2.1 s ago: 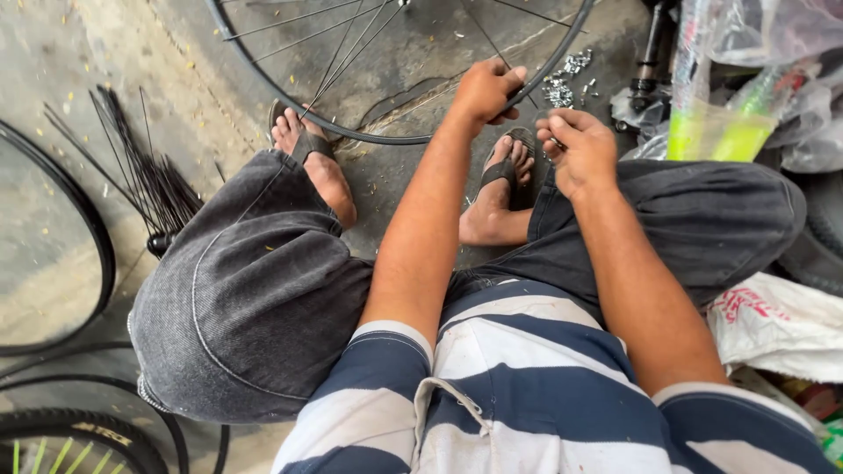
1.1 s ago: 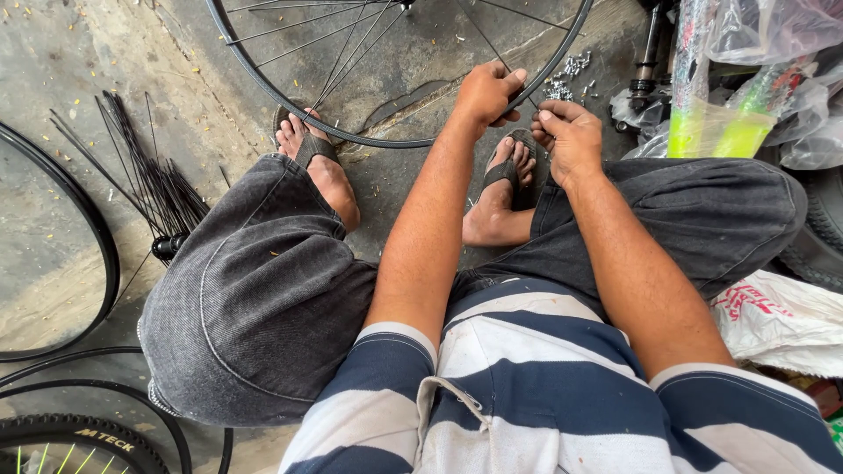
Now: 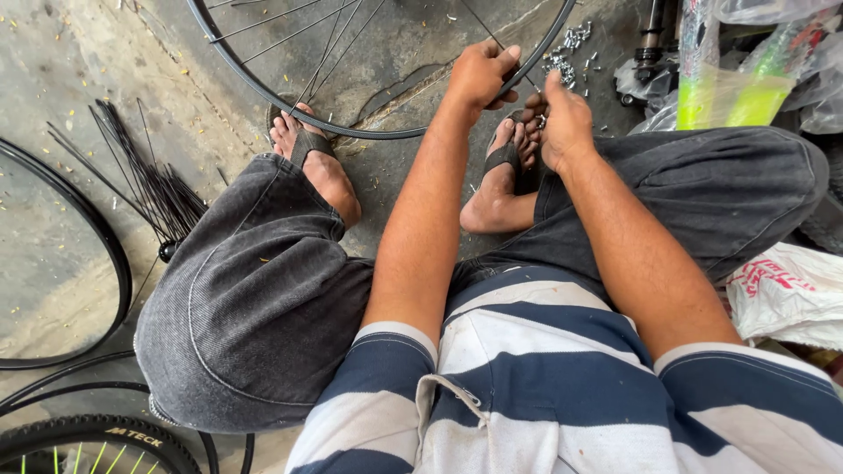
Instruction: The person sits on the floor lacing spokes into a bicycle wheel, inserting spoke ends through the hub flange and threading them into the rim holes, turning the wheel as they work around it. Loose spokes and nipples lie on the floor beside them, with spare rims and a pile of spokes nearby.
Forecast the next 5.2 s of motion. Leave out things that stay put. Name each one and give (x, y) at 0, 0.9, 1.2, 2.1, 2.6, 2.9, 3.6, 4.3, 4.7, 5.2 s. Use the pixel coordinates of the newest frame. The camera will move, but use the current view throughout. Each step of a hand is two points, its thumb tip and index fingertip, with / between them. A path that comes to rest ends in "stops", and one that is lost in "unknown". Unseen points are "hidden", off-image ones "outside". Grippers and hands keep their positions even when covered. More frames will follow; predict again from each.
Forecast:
partly laced black bicycle wheel: (382, 13) (392, 4) (394, 2) outside outside outside outside outside outside outside
left hand: (517, 47)/(510, 67) (522, 46)/(515, 67) (523, 46)/(515, 67) (526, 23)/(532, 64) outside outside outside (312, 53)/(312, 59) (451, 85)/(438, 99) (523, 48)/(522, 70)
right hand: (556, 75)/(536, 103) (550, 70)/(538, 93) (559, 68)/(541, 99) (550, 51)/(540, 64) (555, 58)/(562, 68) (553, 61)/(558, 69) (550, 64)/(555, 72) (543, 54)/(552, 64) (545, 46)/(552, 53) (604, 33)/(605, 7)

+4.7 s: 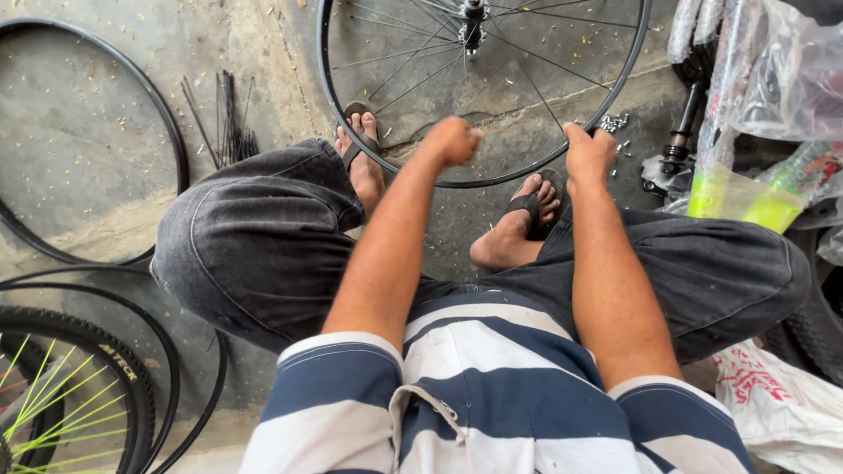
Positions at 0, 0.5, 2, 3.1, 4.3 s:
partly laced black bicycle wheel: (477, 29) (472, 53) (463, 59) (457, 60) (463, 48)
left hand: (485, 136)/(471, 146) (550, 118)/(548, 138) (562, 114)/(560, 132) (559, 109)/(556, 130) (558, 106)/(557, 128)
right hand: (569, 120)/(575, 130) (623, 122)/(627, 103) (583, 148)/(585, 142) (579, 128)/(573, 140) (595, 133)/(574, 159)

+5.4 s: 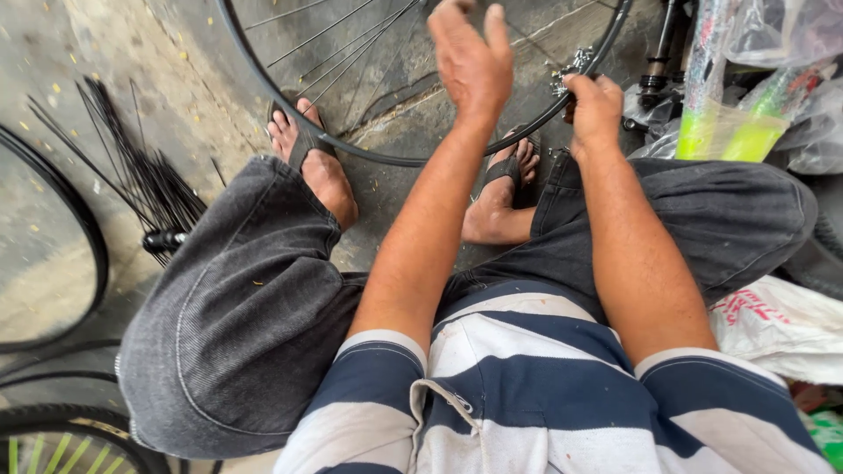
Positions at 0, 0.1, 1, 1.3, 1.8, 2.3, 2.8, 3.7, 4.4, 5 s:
partly laced black bicycle wheel: (424, 18) (430, 20) (455, 34) (433, 34) outside (413, 6) stops
left hand: (491, 15)/(465, 14) (491, 33)/(458, 34) (556, 87)/(547, 89) (552, 66)/(542, 76) (548, 57)/(534, 74) stops
right hand: (569, 75)/(573, 83) (580, 65)/(585, 77) (602, 59)/(601, 55) (618, 82)/(622, 59) (569, 105)/(565, 105) (561, 106)/(561, 98) (558, 108)/(563, 99) (563, 90)/(556, 104) (575, 90)/(554, 116) (562, 88)/(551, 111)

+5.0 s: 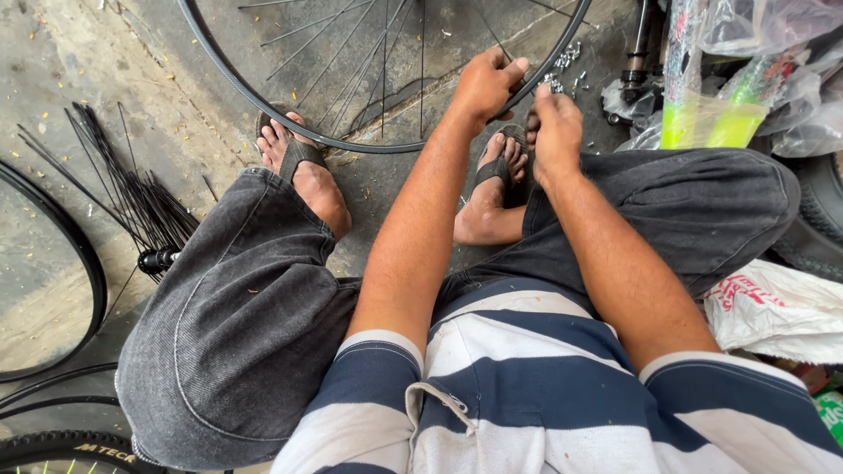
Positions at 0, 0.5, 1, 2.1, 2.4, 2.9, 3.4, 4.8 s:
partly laced black bicycle wheel: (395, 16) outside outside outside outside outside outside outside
left hand: (526, 60)/(515, 77) (526, 46)/(521, 62) (425, 9)/outside (421, 59)/(397, 33) (421, 51)/(408, 45) (494, 10)/(473, 2) outside outside
right hand: (545, 86)/(536, 108) (541, 69)/(532, 71) (528, 87)/(534, 90) (518, 92)/(524, 95) (516, 93)/(522, 99) (514, 99)/(522, 108) (497, 94)/(503, 101) (502, 73)/(507, 76)

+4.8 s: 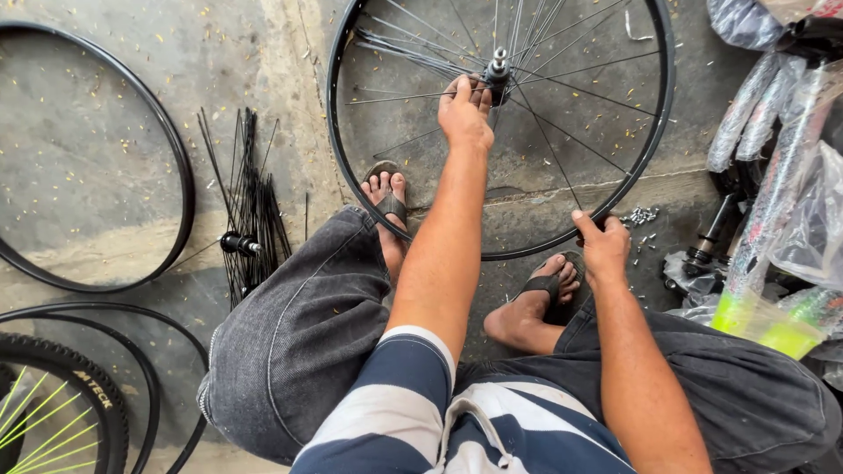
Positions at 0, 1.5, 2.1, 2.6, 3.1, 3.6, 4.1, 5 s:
partly laced black bicycle wheel: (498, 79) (495, 109) (498, 135) (489, 134) (483, 126) (484, 122) stops
left hand: (459, 66)/(461, 66) (556, 205)/(551, 215) (609, 202)/(595, 209) (604, 197)/(590, 209) (597, 194)/(589, 206) (594, 194)/(588, 207) stops
right hand: (577, 213)/(581, 216) (636, 195)/(619, 195) (668, 213)/(658, 224) (633, 226)/(638, 218) (611, 222)/(609, 218) (621, 220)/(599, 235) (619, 209)/(598, 225) (624, 216)/(605, 216)

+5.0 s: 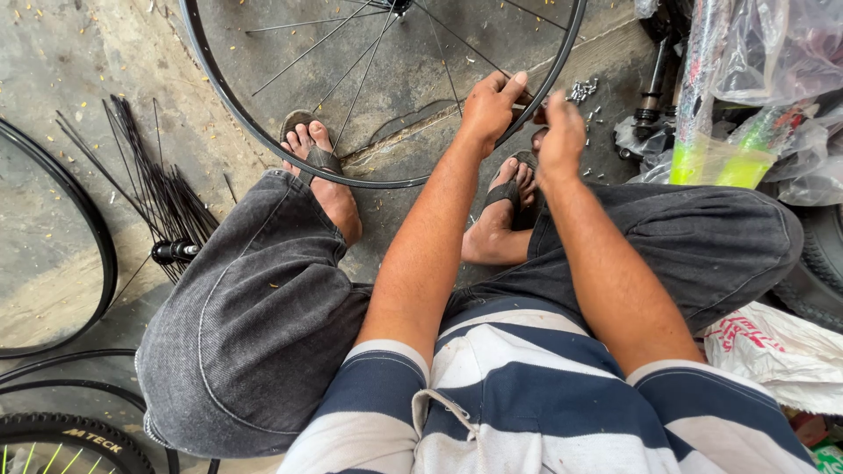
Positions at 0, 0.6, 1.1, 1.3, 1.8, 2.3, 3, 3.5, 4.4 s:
partly laced black bicycle wheel: (391, 21) (389, 23) (403, 21) (412, 28) (417, 45) (411, 47) (392, 30) stops
left hand: (523, 74)/(524, 92) (515, 68)/(518, 85) (490, 59)/(463, 43) (530, 101)/(524, 105) (539, 80)/(529, 93) (542, 79)/(537, 97) (527, 76)/(522, 93) stops
right hand: (564, 90)/(546, 97) (552, 100)/(538, 97) (563, 72)/(553, 71) (573, 62)/(559, 61) (558, 152)/(554, 140) (552, 146)/(547, 135) (541, 116)/(542, 107) (540, 113)/(539, 105) (549, 98)/(539, 115)

